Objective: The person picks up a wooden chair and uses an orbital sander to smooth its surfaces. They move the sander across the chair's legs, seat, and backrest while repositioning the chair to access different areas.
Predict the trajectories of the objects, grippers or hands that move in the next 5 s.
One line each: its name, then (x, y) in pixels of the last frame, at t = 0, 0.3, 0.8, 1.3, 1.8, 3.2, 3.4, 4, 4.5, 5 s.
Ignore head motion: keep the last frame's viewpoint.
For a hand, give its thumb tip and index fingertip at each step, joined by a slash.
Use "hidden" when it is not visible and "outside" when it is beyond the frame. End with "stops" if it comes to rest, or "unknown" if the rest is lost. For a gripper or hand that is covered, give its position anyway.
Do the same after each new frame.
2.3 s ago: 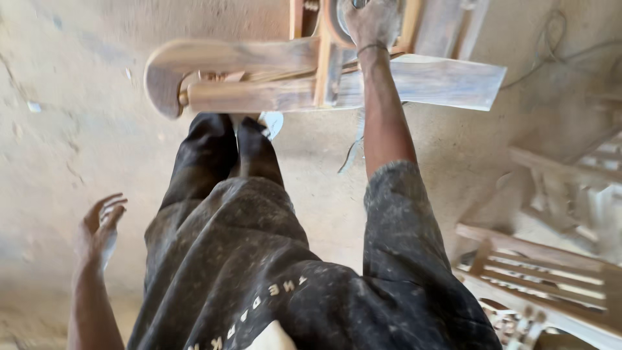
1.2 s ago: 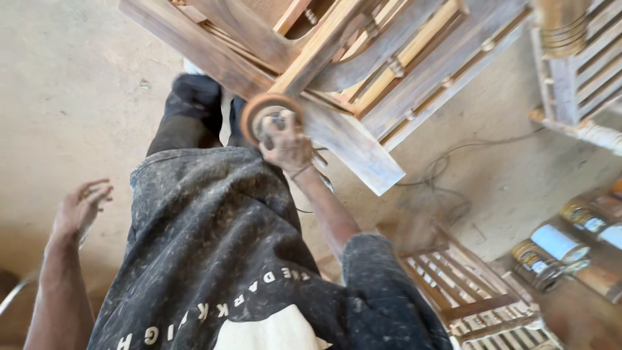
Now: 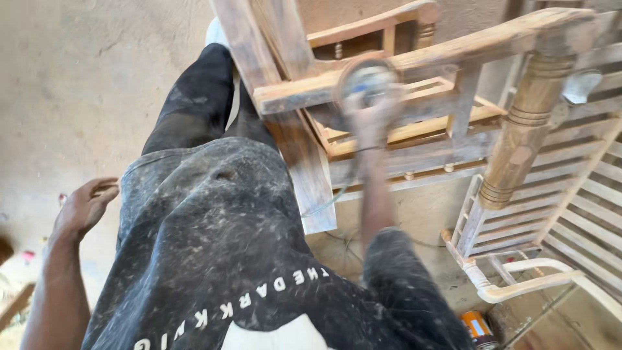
orbital sander: (368, 87) (279, 110) (502, 47) (516, 56) (411, 81) (526, 39) (551, 47) (559, 67) (525, 30) (543, 57)
left hand: (116, 185)/(113, 176) (128, 198)/(124, 187) (155, 214)/(151, 210) (182, 183)/(162, 173) (318, 125)/(322, 76) (340, 115)/(353, 69) (342, 113)/(353, 68) (344, 111)/(356, 68) (348, 106)/(362, 63) (358, 105)/(368, 61)
right hand: (356, 95)/(378, 82) (273, 131)/(281, 102) (492, 34)/(522, 23) (515, 42)/(539, 42) (397, 89)/(417, 73) (533, 21)/(551, 16) (583, 29)/(607, 31) (580, 56)/(600, 58) (525, 37)/(539, 38) (561, 48)/(562, 61)

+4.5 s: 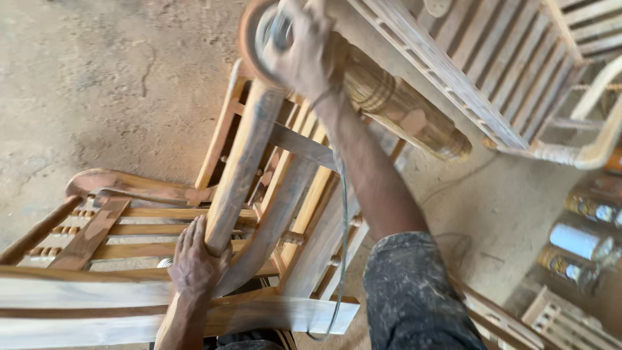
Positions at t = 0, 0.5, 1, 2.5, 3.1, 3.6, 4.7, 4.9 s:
orbital sander: (274, 39) (331, 12) (308, 4) (317, 33) (337, 13) (283, 34) (201, 263) (212, 253)
left hand: (231, 241)/(200, 206) (234, 236)/(201, 201) (232, 237)/(202, 204) (231, 244)/(204, 209) (234, 241)/(205, 206) (236, 235)/(207, 202) (180, 318)/(150, 301) (163, 331)/(149, 314)
right hand: (281, 42)/(292, 28) outside outside (321, 24)/(333, 13) outside (280, 37)/(295, 11) (203, 269)/(201, 252) (212, 261)/(211, 241)

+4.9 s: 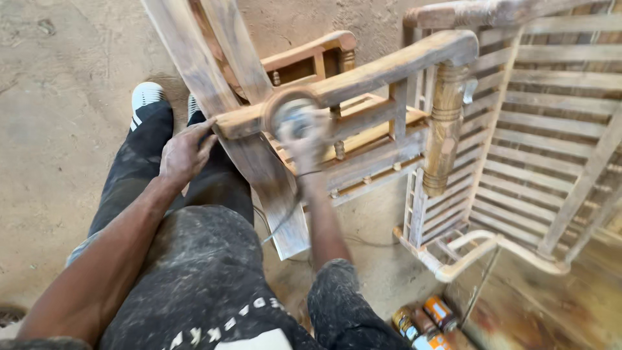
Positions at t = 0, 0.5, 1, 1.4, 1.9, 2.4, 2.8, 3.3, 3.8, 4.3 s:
orbital sander: (295, 118) (304, 103) (385, 70) (272, 107) (284, 118) (241, 128) (200, 138) (178, 141) (163, 109) (144, 136)
left hand: (222, 133)/(219, 112) (212, 133)/(216, 115) (223, 126)/(219, 112) (205, 144)/(221, 110) (109, 147)/(115, 115) (26, 118)/(39, 88) outside outside outside (165, 20)/outside
right hand: (289, 122)/(305, 109) (300, 101)/(318, 82) (383, 65)/(403, 56) (269, 112)/(284, 92) (280, 116)/(299, 107) unknown

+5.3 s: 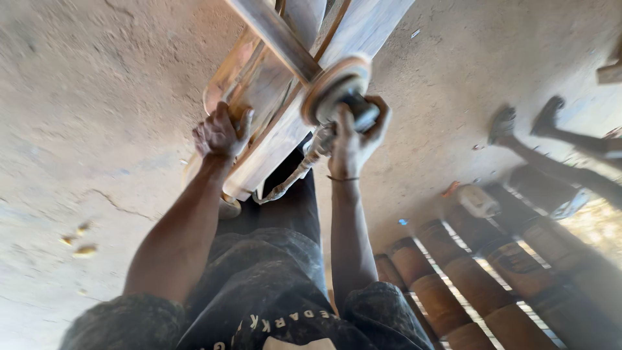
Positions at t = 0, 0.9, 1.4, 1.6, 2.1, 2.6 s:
orbital sander: (342, 97) (322, 121) (330, 112) (272, 59) (309, 105) (335, 126)
left hand: (248, 109)/(229, 119) (217, 111)/(201, 119) (231, 108)/(215, 121) (218, 110)/(202, 117) (206, 109)/(193, 120) (231, 109)/(215, 117)
right hand: (340, 107)/(365, 97) (320, 138)/(341, 120) (323, 123)/(349, 111) (253, 75)/(270, 57) (298, 123)/(331, 109) (344, 143)/(353, 124)

